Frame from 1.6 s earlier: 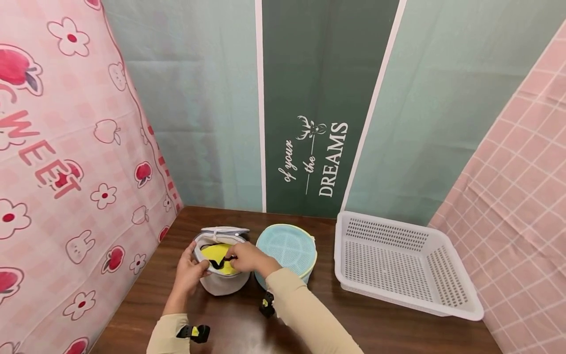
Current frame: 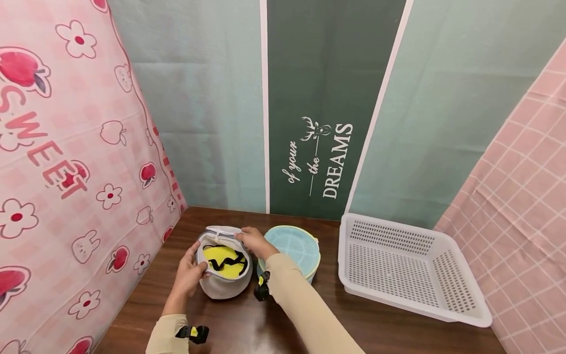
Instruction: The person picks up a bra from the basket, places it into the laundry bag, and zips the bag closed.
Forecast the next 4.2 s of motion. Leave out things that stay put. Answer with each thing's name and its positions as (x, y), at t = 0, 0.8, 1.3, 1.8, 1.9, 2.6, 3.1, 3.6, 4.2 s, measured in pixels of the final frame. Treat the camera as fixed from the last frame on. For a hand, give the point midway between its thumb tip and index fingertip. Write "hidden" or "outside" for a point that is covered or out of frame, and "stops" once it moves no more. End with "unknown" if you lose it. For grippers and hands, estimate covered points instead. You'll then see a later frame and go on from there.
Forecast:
right hand: (241, 234) (245, 235) (252, 225) (255, 222) (255, 221) (258, 224) (258, 224) (258, 225) (265, 225)

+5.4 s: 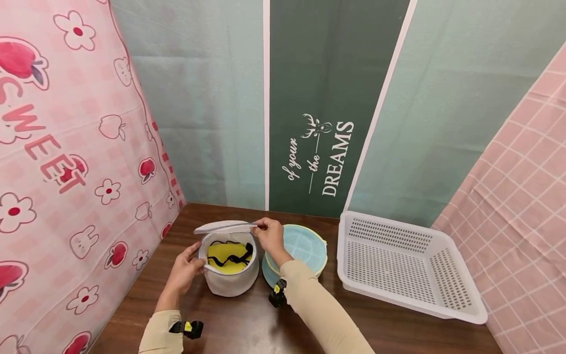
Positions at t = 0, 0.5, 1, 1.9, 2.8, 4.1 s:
right hand: (256, 228) (254, 237) (257, 234) (256, 243) (250, 230) (258, 239)

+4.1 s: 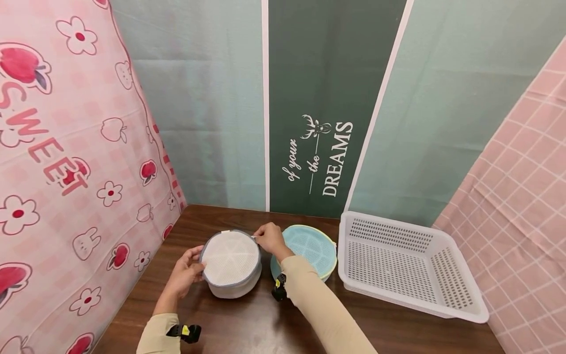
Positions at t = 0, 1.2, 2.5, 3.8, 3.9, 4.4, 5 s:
left hand: (208, 258) (218, 243) (245, 241) (218, 232) (215, 232) (208, 231) (215, 235)

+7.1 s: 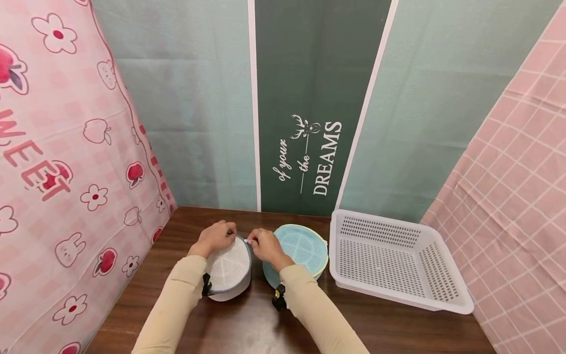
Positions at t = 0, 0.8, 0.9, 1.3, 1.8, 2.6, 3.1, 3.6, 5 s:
left hand: (238, 239) (209, 231) (206, 232) (200, 236) (202, 238) (237, 228) stops

